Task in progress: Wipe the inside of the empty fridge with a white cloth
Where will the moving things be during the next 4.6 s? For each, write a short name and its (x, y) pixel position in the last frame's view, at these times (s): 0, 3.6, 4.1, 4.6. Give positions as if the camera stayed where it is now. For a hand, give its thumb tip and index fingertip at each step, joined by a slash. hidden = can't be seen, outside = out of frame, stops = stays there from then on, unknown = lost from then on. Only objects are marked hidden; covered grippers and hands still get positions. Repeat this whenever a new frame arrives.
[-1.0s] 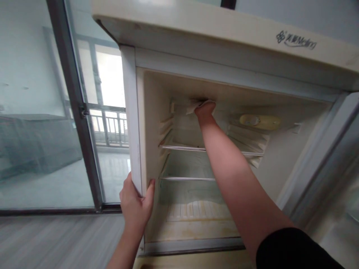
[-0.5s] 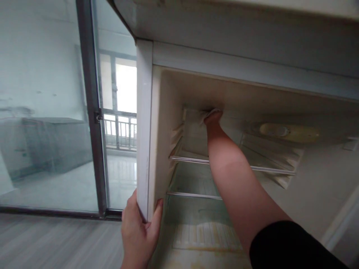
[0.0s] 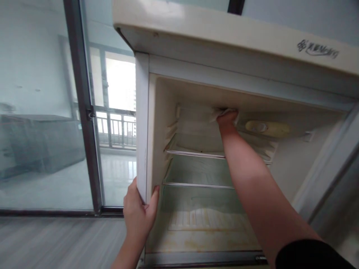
white cloth: (223, 114) hidden hidden (178, 120)

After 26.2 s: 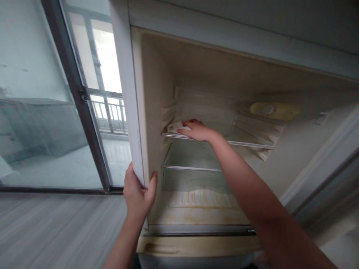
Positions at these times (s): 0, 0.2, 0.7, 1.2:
white cloth: (177, 128) (176, 133) (169, 152) (137, 101)
right hand: (177, 130)/(180, 128) (184, 135)/(181, 133) (172, 155)/(169, 150) (132, 118)/(136, 98)

